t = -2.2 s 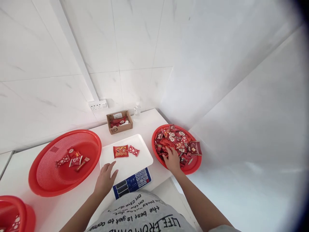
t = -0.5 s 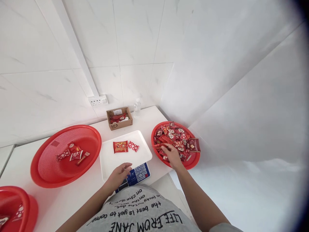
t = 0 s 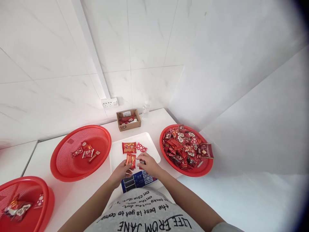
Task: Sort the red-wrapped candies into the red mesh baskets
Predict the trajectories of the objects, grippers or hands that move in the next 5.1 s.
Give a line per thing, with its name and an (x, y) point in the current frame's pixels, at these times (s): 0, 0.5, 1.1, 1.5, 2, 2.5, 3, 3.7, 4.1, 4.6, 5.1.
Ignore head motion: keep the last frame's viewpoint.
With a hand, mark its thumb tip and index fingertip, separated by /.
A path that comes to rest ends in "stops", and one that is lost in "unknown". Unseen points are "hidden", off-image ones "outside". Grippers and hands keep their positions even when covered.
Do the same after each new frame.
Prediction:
small orange-red candy packet: (131, 160) (125, 159) (127, 157) (128, 158) (127, 159) (128, 160) (126, 159) (127, 159) (125, 166) stops
left hand: (132, 162)/(132, 161) (129, 169)/(132, 160) (134, 174)/(138, 162) (134, 174)/(137, 161) (134, 175)/(139, 163) (134, 174)/(138, 163) (134, 175)/(138, 163) (134, 173)/(136, 162) (133, 167)/(135, 156) (131, 160)/(131, 151) (130, 160)/(131, 151)
right hand: (138, 165)/(135, 159) (144, 165)/(139, 160) (144, 161)/(139, 159) (142, 162)/(137, 159) (143, 159)/(139, 160) (141, 154)/(138, 148) (139, 147)/(137, 149) (142, 155)/(140, 156) (142, 151)/(138, 147) (142, 147)/(138, 147) (144, 149)/(140, 149)

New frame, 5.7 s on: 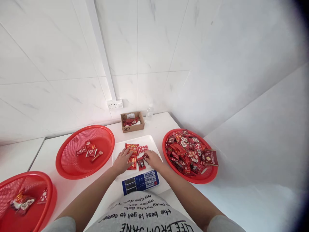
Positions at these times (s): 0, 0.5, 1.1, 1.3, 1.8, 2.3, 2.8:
left hand: (132, 162)/(133, 152) (131, 164)/(133, 154) (137, 164)/(137, 152) (145, 161)/(144, 148) (143, 159)/(145, 150) (146, 157)/(144, 148) (129, 162)/(126, 152)
right hand: (146, 158)/(143, 155) (148, 161)/(144, 157) (158, 158)/(156, 154) (166, 160)/(165, 155) (168, 163)/(168, 157) stops

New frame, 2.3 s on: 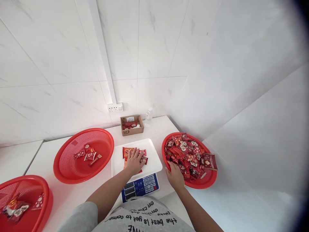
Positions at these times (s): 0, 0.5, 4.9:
red mesh basket: (84, 155) (84, 155) (64, 194)
left hand: (145, 161)/(143, 152) (128, 166)/(125, 155) (98, 201)/(101, 183)

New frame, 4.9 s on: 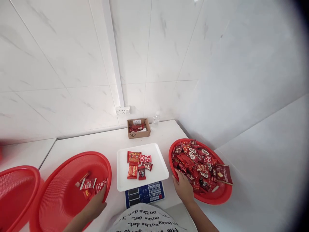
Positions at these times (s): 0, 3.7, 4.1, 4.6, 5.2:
red mesh basket: (71, 192) (40, 208) stops
red mesh basket: (14, 195) (85, 151) (97, 147) (96, 144) (96, 144)
left hand: (103, 203)/(105, 184) (76, 169)/(75, 170) (100, 169)/(103, 163) (122, 164)/(121, 156) (137, 174)/(136, 164)
right hand: (174, 176)/(174, 170) (174, 175)/(175, 169) (174, 176)/(175, 169) (175, 176)/(175, 169) (166, 174)/(166, 165)

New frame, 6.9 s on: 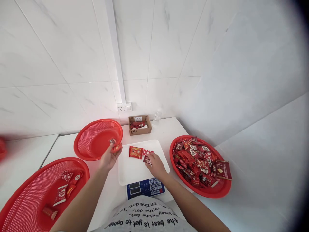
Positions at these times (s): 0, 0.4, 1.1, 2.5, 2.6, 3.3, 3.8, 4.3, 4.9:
large red and orange snack packet: (136, 152) (138, 153) (135, 159) (134, 156) (134, 154) (135, 154) (125, 152) (105, 144) (105, 144)
red candy packet with white dots: (148, 153) (146, 155) (151, 158) (154, 167) (153, 168) (152, 169) (153, 170) (145, 170) hidden
small orange-red candy packet: (116, 148) (109, 147) stops
small dark red candy: (113, 142) (97, 136) stops
dark red candy with white label: (147, 160) (147, 161) (154, 165) (157, 177) (156, 177) (156, 179) (156, 180) (149, 179) hidden
left hand: (114, 145)/(119, 144) (139, 160)/(140, 149) (137, 153)/(137, 159) (129, 157)/(129, 155) (129, 156)/(129, 154) (130, 156)/(130, 155) (119, 154)/(119, 152) (141, 166)/(143, 169) (145, 168)/(147, 172)
right hand: (146, 164)/(145, 155) (148, 165)/(145, 156) (153, 160)/(151, 159) (153, 168)/(154, 169) (152, 169)/(153, 170) (152, 170)/(152, 171) (152, 171)/(153, 173) (145, 176)/(144, 166) (144, 170)/(142, 162)

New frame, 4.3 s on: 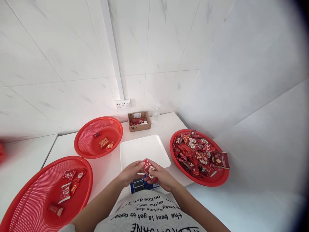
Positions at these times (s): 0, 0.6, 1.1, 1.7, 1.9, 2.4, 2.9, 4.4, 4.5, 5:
red candy packet with white dots: (147, 164) hidden hidden (103, 141) stops
dark red candy with white label: (151, 173) hidden hidden (109, 132) stops
small red candy packet: hidden hidden hidden hidden hidden hidden hidden (150, 158) (146, 157) (141, 153)
small red candy packet: hidden hidden hidden hidden hidden hidden hidden (157, 157) (153, 157) (153, 152)
left hand: (143, 161)/(145, 164) (147, 162)/(149, 166) (106, 135)/(114, 136) (131, 155)/(134, 153) (130, 157)/(133, 154) (132, 158)/(135, 155) (133, 160)/(136, 157) (151, 161)/(151, 160) (148, 160)/(147, 159) (138, 162)/(140, 156)
right hand: (148, 170)/(146, 160) (146, 165)/(143, 157) (180, 158)/(179, 154) (187, 165)/(185, 160) (191, 163)/(189, 159) (202, 160)/(202, 155) (183, 166)/(186, 162) (156, 155)/(153, 155) (152, 156)/(149, 155) (152, 158)/(153, 149)

